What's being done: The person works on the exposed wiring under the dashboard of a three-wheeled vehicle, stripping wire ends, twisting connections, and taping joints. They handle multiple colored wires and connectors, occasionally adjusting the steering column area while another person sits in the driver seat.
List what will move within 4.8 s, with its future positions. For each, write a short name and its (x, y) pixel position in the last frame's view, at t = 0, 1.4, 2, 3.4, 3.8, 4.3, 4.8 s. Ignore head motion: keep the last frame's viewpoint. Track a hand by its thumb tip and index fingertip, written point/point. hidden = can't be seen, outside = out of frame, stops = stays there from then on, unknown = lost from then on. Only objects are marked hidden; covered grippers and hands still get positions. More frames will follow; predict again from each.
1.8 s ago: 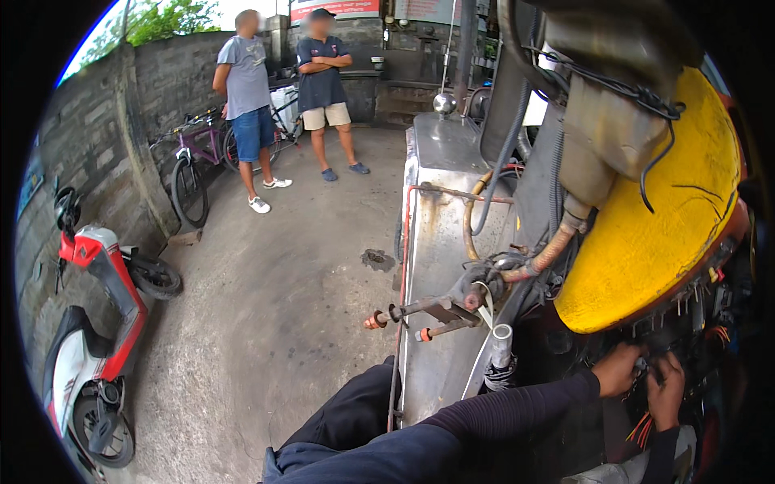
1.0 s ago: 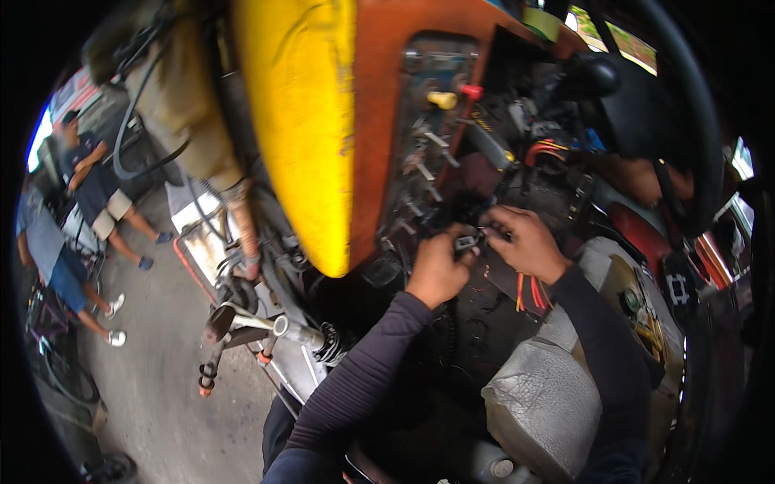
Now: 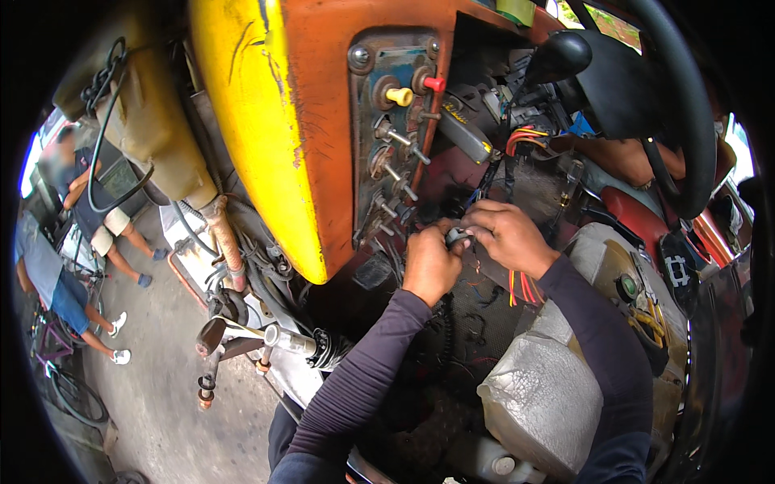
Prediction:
small grey wire connector: (457, 236) (479, 224) stops
left hand: (465, 243)/(458, 224) (474, 236)/(473, 216) stops
right hand: (475, 233)/(466, 225) (494, 221)/(487, 215) stops

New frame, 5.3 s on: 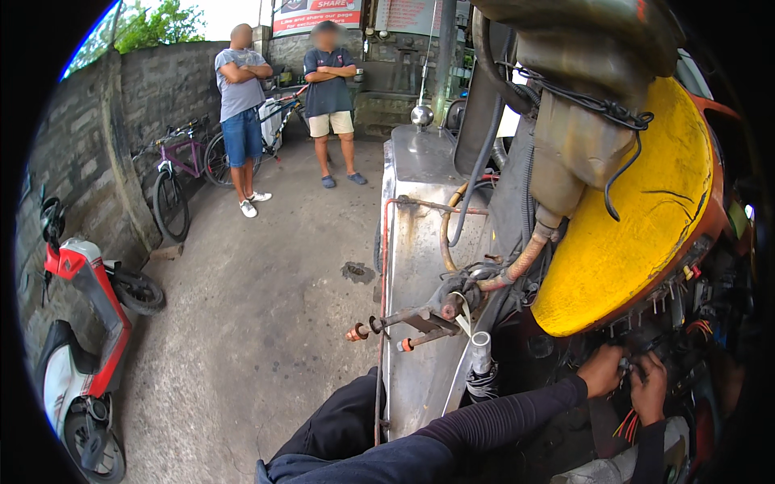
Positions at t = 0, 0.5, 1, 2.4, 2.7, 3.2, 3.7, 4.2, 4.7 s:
small grey wire connector: (625, 363) (623, 367) (613, 363) (604, 363) (608, 360) (613, 359) (613, 361) (614, 364) (619, 361)
thin multicolored wire bundle: hidden hidden hidden (633, 354) (642, 346) (647, 342) (647, 342) hidden hidden
left hand: (618, 370)/(626, 356) (617, 377)/(623, 362) (618, 372)/(618, 365) (609, 370)/(607, 362) (615, 367)/(614, 357) (616, 371)/(616, 355) (615, 369)/(617, 354) (615, 372)/(621, 358) (615, 371)/(624, 353)
right hand: (636, 371)/(636, 363) (640, 368)/(641, 356) (629, 374)/(631, 361) (681, 364)/(691, 352) (623, 373)/(625, 354) (629, 364)/(629, 356) (626, 364)/(627, 357) (628, 369)/(628, 360) (633, 368)/(633, 358)

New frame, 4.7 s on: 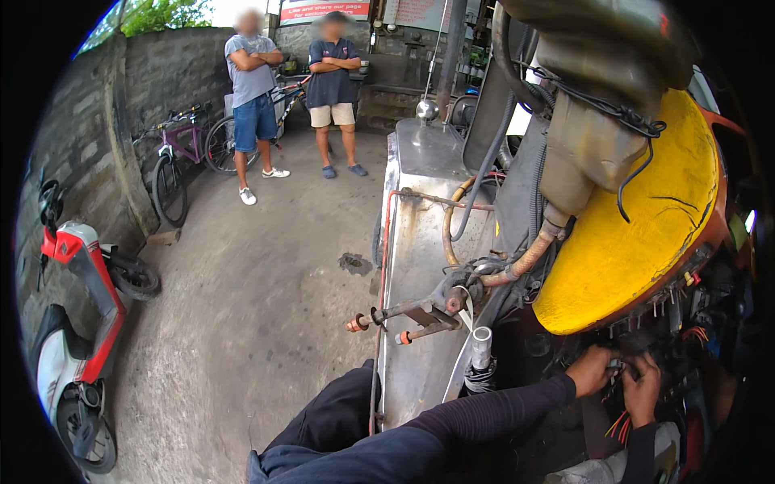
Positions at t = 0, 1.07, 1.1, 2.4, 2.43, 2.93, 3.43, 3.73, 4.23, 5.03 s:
small grey wire connector: (615, 363) (608, 366) (607, 366) (602, 367) stops
red, orange and yellow wire bundle: (620, 425) (620, 425) (620, 425) (620, 425) (620, 425) (620, 425) (644, 392) (645, 390) (644, 389) (634, 402)
left hand: (610, 373)/(620, 356) (606, 376)/(612, 363) (606, 375)/(611, 361) (598, 379)/(606, 364) (596, 380)/(604, 366) (605, 364)/(610, 346) (589, 354)/(597, 349) (592, 361)/(616, 349) (580, 368)/(591, 362) (610, 345)/(610, 338)
right hand: (628, 371)/(628, 361) (619, 374)/(622, 364) (618, 373)/(622, 363) (621, 373)/(623, 361) (620, 374)/(622, 360) (649, 399)/(654, 379) (615, 421)/(621, 414) (618, 422)/(625, 411) (617, 422)/(624, 409) (643, 410)/(647, 401)

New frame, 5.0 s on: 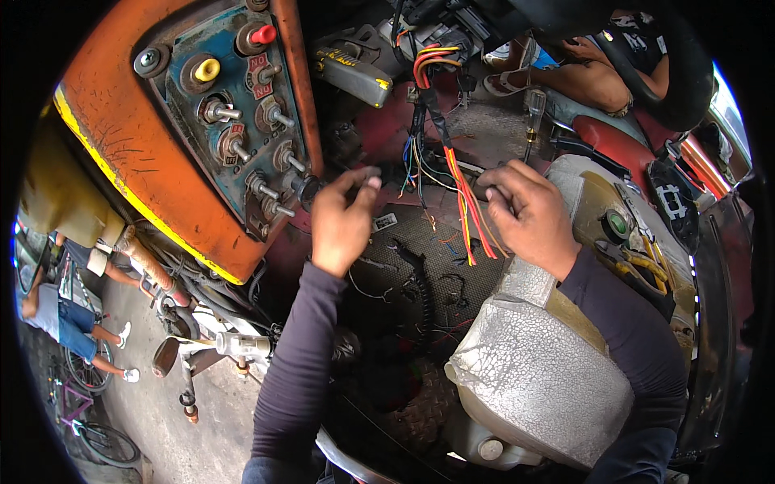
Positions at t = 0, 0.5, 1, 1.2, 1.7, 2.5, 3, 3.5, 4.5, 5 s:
yellow-handled side cutters: (638, 261) (638, 261) (638, 261) (638, 261) (638, 261) (638, 261) (638, 261) (605, 239) (529, 197) (517, 200)
red, orange and yellow wire bundle: (466, 203) (466, 203) (470, 202) (476, 201) (472, 204) (472, 206) (466, 213) (474, 218) stops
left hand: (373, 184)/(373, 175) (420, 154)/(419, 149) (419, 152)/(418, 141) (426, 147)/(418, 141) (384, 171)/(378, 164) (444, 200)/(454, 186) (453, 214)/(463, 193) (430, 205)/(437, 186) (464, 181)/(461, 177) (465, 180)/(461, 175)
right hand: (493, 196)/(485, 184) (482, 190)/(477, 178) (432, 142)/(443, 136) (431, 137)/(442, 126) (484, 167)/(488, 158) (492, 236)/(488, 236) (479, 218)/(477, 212) (556, 245)/(564, 209) (530, 223)/(546, 204) (518, 227)/(537, 208)

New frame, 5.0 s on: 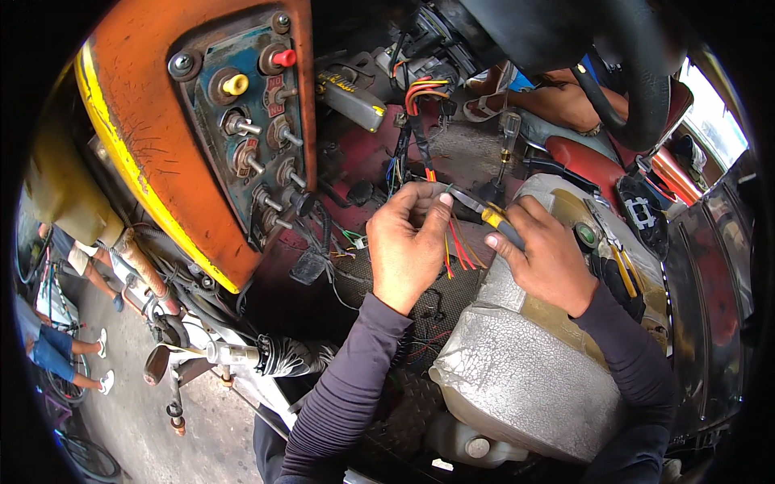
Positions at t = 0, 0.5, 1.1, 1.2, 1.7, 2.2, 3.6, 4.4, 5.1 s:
yellow-handled side cutters: (492, 217) (494, 204) (486, 212) (487, 212) (524, 211) hidden (599, 274) stops
left hand: (445, 199)/(441, 194) (442, 198)/(445, 195) (457, 198)/(443, 209) (457, 197)/(443, 209) (448, 190)/(443, 189) (382, 196)/(393, 198) (305, 185)/(330, 184) (331, 246)/(336, 250) (338, 247)/(336, 256)
right hand: (493, 241)/(511, 224) (496, 227)/(512, 204) (490, 237)/(503, 217) (492, 236)/(506, 215) (533, 238)/(544, 223) (494, 243)/(493, 213) (347, 219)/(353, 215) (450, 125)/(452, 128) (441, 146)/(444, 136)

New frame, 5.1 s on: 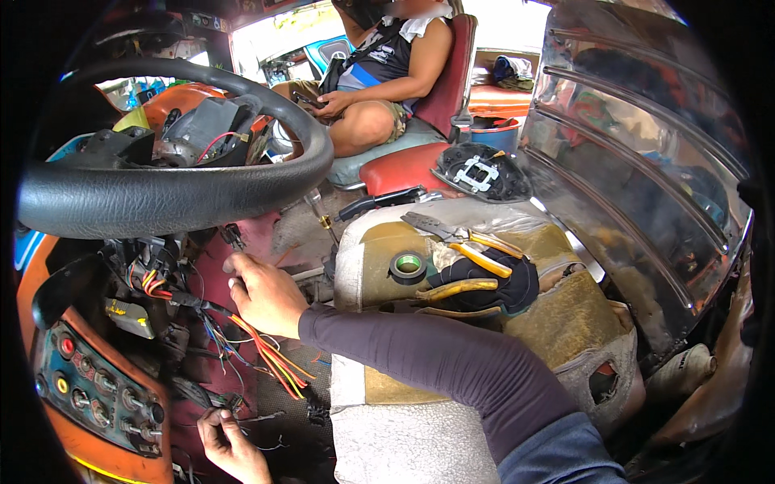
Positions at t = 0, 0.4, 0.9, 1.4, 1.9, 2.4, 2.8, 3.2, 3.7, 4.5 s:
small grey wire connector: (236, 403) (236, 403) (236, 403) (233, 395) (247, 384) (247, 385) (249, 385) (249, 386) (252, 391) (247, 395)
left hand: (221, 412)/(227, 418) (240, 411)/(237, 407) (220, 405)/(222, 405) (217, 406)/(227, 396) (251, 397)/(235, 387) (249, 398)/(233, 388) (251, 399)/(234, 389) (251, 399)/(235, 390) (251, 403)/(238, 394) (252, 405)/(237, 398)
right hand: (234, 282)/(234, 269) (244, 270)/(243, 255) (245, 254)/(243, 245) (236, 400)/(222, 391) (258, 392)/(258, 383) (257, 392)/(256, 382) (260, 392)/(257, 384) (259, 391)/(256, 384) (264, 394)/(258, 387) (264, 397)/(258, 390)

